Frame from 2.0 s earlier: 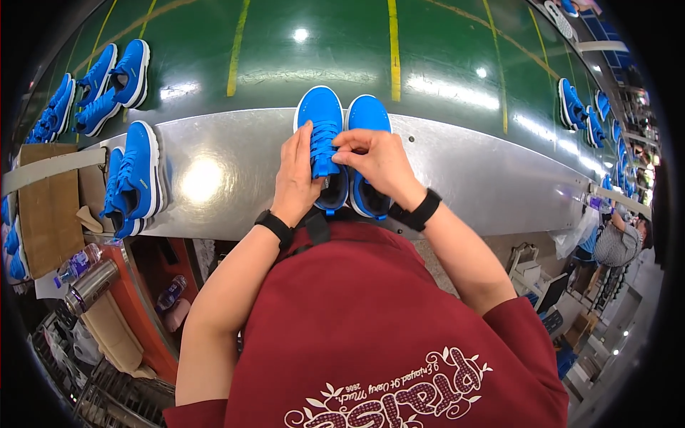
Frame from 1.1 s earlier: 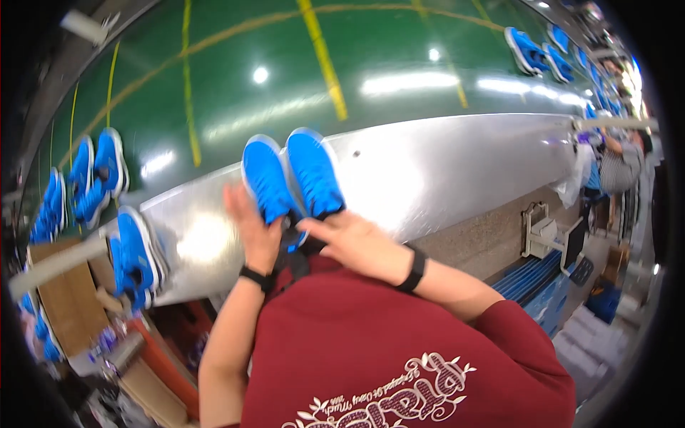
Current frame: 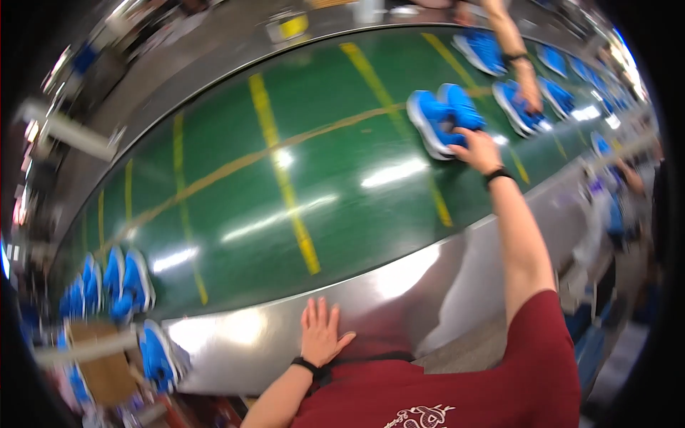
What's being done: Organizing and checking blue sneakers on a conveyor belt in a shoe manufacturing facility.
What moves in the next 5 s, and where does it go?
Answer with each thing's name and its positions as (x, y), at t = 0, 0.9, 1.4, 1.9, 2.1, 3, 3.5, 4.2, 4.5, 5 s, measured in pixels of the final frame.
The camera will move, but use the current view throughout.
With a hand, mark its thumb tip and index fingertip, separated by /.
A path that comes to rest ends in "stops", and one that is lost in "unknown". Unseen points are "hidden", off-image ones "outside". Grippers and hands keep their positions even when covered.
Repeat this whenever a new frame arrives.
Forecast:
blue sneaker with white sole: (431, 124) (455, 137) stops
blue sneaker with white sole: (461, 111) (483, 129) stops
blue sneaker with white sole: (122, 306) (122, 306) (122, 306) (137, 295) (136, 290) (180, 325) (219, 353) stops
blue sneaker with white sole: (137, 280) (137, 280) (137, 280) (137, 280) (137, 280) (197, 320) (237, 351) (256, 342) (262, 337) (262, 338)
left hand: (354, 334)/(335, 306) (349, 310)/(346, 295) (187, 323)/(182, 315) (150, 309)/(150, 302) (143, 302)/(146, 296) (227, 343)/(218, 331) (279, 378)/(265, 362) (293, 368)/(282, 359) (293, 369)/(283, 360) (302, 370)/(294, 360)
right hand: (454, 147)/(458, 131) (379, 313)/(375, 292) (374, 309)/(379, 285) (368, 307)/(383, 283) (370, 307)/(385, 284) (344, 305)/(363, 282) (292, 332)/(291, 323) (272, 349)/(267, 331) (272, 338)/(267, 319) (294, 361)/(281, 323)

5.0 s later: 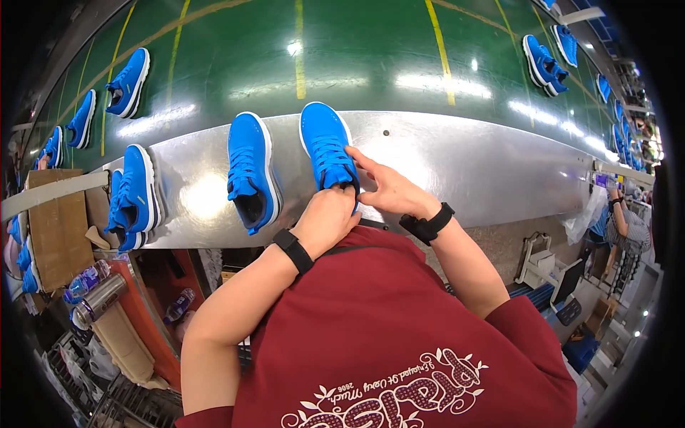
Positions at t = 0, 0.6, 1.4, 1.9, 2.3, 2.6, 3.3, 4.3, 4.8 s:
blue sneaker with white sole: (253, 171) (253, 171) (253, 171) (253, 171) (249, 170) (250, 169) (250, 168) (269, 163) (427, 136)
blue sneaker with white sole: (330, 154) (329, 158) (322, 160) (338, 159) (341, 140) (341, 139) (325, 135) (316, 136) (458, 132)
left hand: (358, 216)/(349, 201) (316, 165)/(314, 152) (290, 152)/(294, 134) (247, 213)/(227, 174) (267, 198)/(242, 162) (266, 193)/(234, 158) (269, 192)/(236, 153) (278, 196)/(250, 156) (401, 175)/(387, 133)
right hand: (356, 199)/(348, 147) (336, 184)/(352, 139) (341, 184)/(345, 143) (353, 183)/(358, 141) (355, 162)/(360, 120) (360, 168)/(364, 125) (272, 160)/(278, 139) (342, 194)/(334, 166) (408, 196)/(425, 177)

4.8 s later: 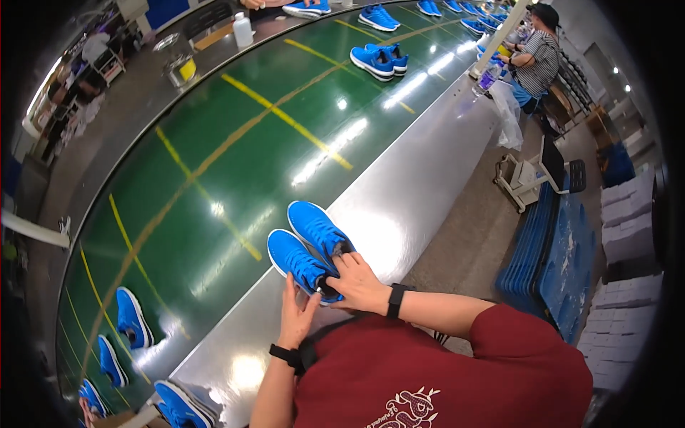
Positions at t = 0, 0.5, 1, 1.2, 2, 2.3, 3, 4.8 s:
blue sneaker with white sole: (301, 265) (328, 112) (331, 91) (338, 95) stops
blue sneaker with white sole: (322, 233) (350, 98) (355, 75) (362, 81) stops
blue sneaker with white sole: (133, 318) (133, 318) (133, 318) (133, 318) (133, 318) (133, 318) (153, 289) (241, 314)
blue sneaker with white sole: (111, 361) (111, 361) (111, 361) (111, 361) (111, 361) (111, 361) (111, 361) (214, 357)
left hand: (317, 297)/(288, 275) (326, 293)/(296, 277) (341, 278)/(310, 264) unknown
right hand: (333, 305)/(332, 283) (346, 145)/(350, 131) (355, 105)/(357, 91) (356, 117)/(351, 98) (342, 261)/(329, 243) (341, 261)/(330, 241) (320, 309)/(311, 283) (271, 336)/(248, 312)

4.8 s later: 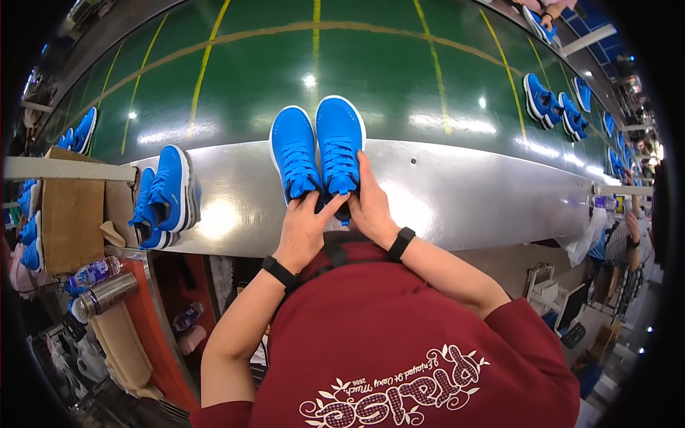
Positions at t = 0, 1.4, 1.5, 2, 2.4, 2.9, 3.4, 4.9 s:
blue sneaker with white sole: (340, 152) (375, 172) (376, 169) (387, 176) (385, 183) (385, 179) (380, 180) (383, 168)
blue sneaker with white sole: (296, 158) (325, 170) stops
left hand: (317, 220)/(345, 194) (378, 240)/(375, 219) (378, 240)/(376, 219) (394, 247)/(389, 229) (374, 191)/(378, 172) (377, 191)/(383, 178) (370, 186)/(367, 176) (373, 185)/(363, 171)
right hand: (355, 192)/(362, 154) (386, 191)/(378, 175) (390, 186)/(377, 175) (400, 222)/(395, 176) (389, 222)/(395, 178) (385, 216)/(394, 179) stops

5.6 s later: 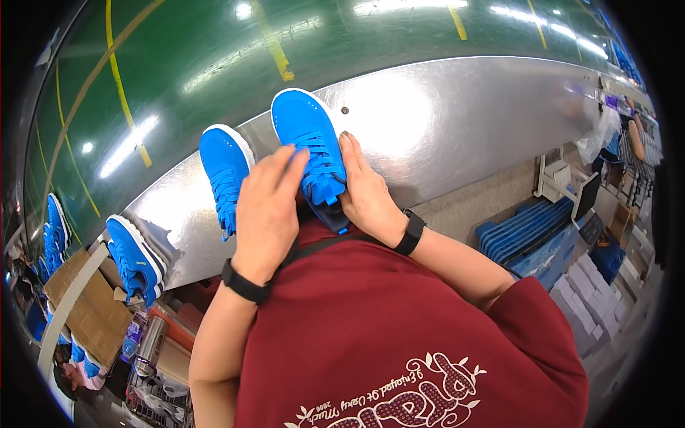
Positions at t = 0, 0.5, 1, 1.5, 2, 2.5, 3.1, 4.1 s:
blue sneaker with white sole: (310, 155) (310, 161) (311, 161) (319, 159) (323, 160) (325, 159) (325, 154) (314, 158)
left hand: (284, 187)/(303, 157) (292, 189)/(295, 163) (329, 204)/(278, 152) (329, 191)/(285, 138) (333, 192)/(291, 141) (328, 192)/(289, 139) (331, 184)/(309, 130) (325, 192)/(323, 165)
right hand: (345, 182)/(346, 134) (342, 184)/(344, 136) (331, 168)/(315, 148) (328, 164)/(312, 135) (338, 160)/(310, 132) (368, 161)/(358, 116) (352, 180)/(351, 131) (342, 174)/(340, 132)

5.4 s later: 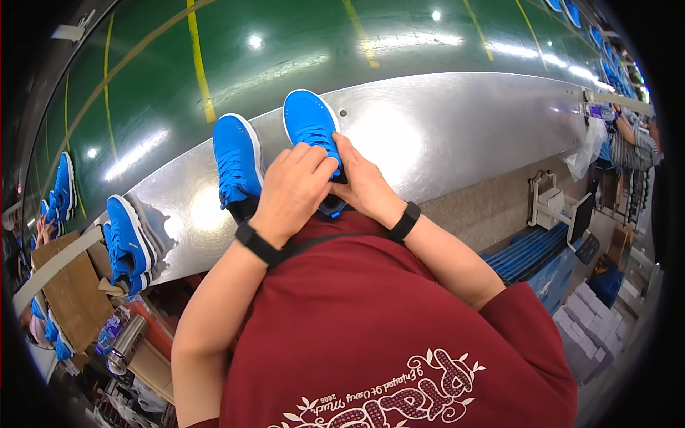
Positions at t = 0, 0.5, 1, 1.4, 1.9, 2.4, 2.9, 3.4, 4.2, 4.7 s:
blue sneaker with white sole: (239, 169) (239, 169) (239, 169) (247, 171) (245, 175) (241, 178) (240, 176) (240, 177) (242, 178) (279, 158)
left hand: (324, 186)/(334, 166) (323, 181)/(329, 169) (215, 202)/(203, 185) (235, 192)/(229, 174) (242, 196)/(236, 183) (226, 201)/(230, 183) (250, 221)/(233, 186) (266, 201)/(213, 164) (266, 205)/(218, 162) (296, 189)/(253, 144)
right hand: (329, 181)/(334, 134) (328, 174)/(336, 130) (338, 164)/(331, 116) (270, 200)/(271, 153) (281, 197)/(276, 157) (284, 201)/(277, 161) (276, 195)/(270, 159) (250, 181)/(250, 161) (245, 175)/(240, 148) (339, 228)/(323, 196)

